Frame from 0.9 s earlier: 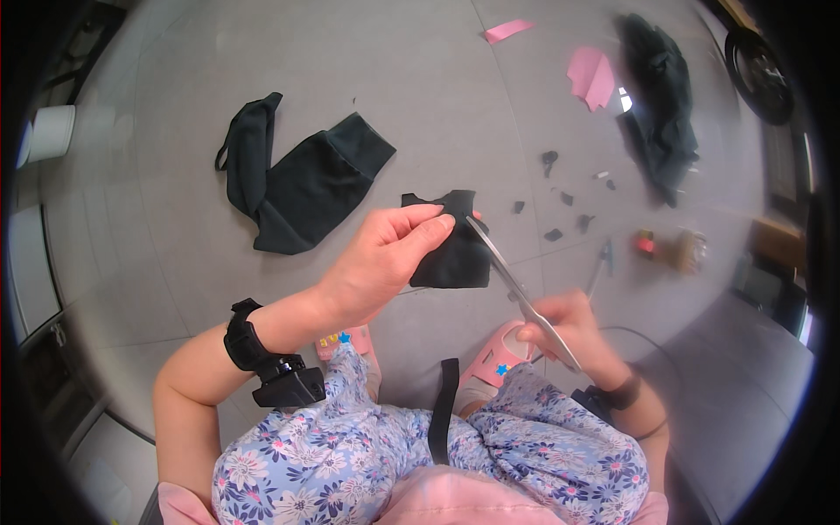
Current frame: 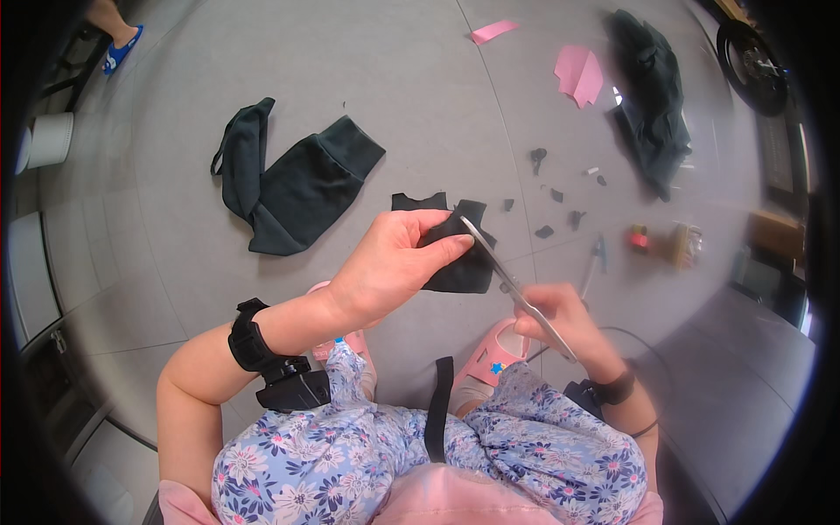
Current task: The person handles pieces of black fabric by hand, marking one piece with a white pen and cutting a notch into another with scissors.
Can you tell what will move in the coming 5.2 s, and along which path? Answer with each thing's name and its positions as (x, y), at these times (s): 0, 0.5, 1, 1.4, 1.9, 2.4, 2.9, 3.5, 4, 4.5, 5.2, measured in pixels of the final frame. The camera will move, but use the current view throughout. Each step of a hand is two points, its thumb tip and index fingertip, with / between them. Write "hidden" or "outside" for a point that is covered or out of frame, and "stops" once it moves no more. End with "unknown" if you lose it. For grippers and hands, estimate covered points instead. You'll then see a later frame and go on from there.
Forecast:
silver scissors: (517, 293) (516, 281) (514, 269) (512, 265) (514, 264) (514, 264) (510, 263) (511, 266) (508, 264) (513, 268) (512, 274)
small black fabric piece: (462, 247) (466, 241) (470, 231) (470, 223) (476, 212) (484, 218) (482, 222) (482, 223) (480, 230) (484, 233) (481, 252)
left hand: (470, 242)/(483, 242) (456, 213)/(481, 215) (455, 202)/(480, 196) (459, 182)/(470, 182) (467, 190)/(465, 188) (476, 198)/(473, 197) (474, 196)/(475, 198) (474, 194)/(475, 196) (482, 203)/(481, 205) (484, 205)/(484, 208) (484, 225)/(486, 227)
right hand: (505, 328)/(531, 327) (502, 315)/(522, 328) (499, 295)/(522, 320) (497, 288)/(521, 312) (505, 290)/(527, 315) (511, 293)/(517, 310) (507, 288)/(525, 318) (503, 288)/(525, 316) (503, 291)/(514, 308) (503, 287)/(519, 314) (498, 289)/(517, 315)

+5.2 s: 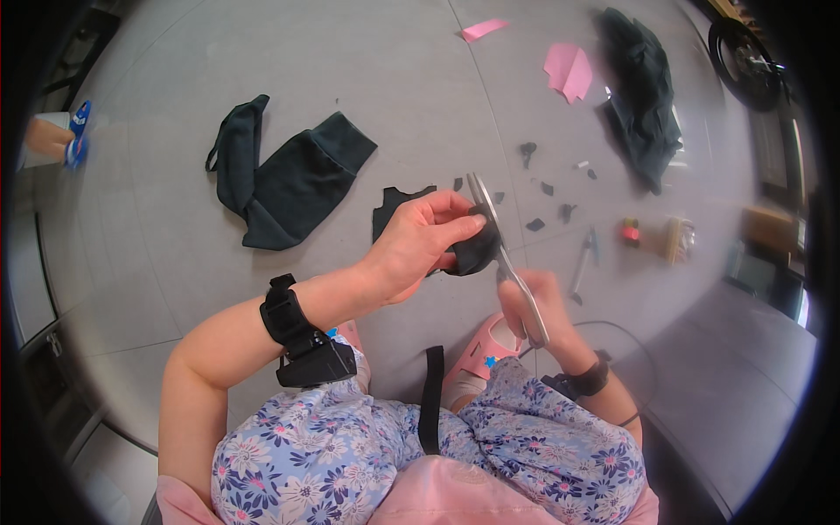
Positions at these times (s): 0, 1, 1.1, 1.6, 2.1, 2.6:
silver scissors: (505, 265) (533, 232) stops
small black fabric piece: (475, 245) (442, 273) (438, 279) (425, 267) (415, 282) (412, 288)
left hand: (478, 218)/(480, 220) (441, 259)/(449, 244) (434, 268)/(444, 254) (397, 243)/(394, 230) (408, 273)/(409, 274) (411, 282)/(407, 280)
right hand: (493, 282)/(512, 309) (536, 262)/(546, 256) (518, 264)/(527, 254) (428, 290)/(436, 288) (418, 276)/(429, 281) (423, 278)/(419, 276)

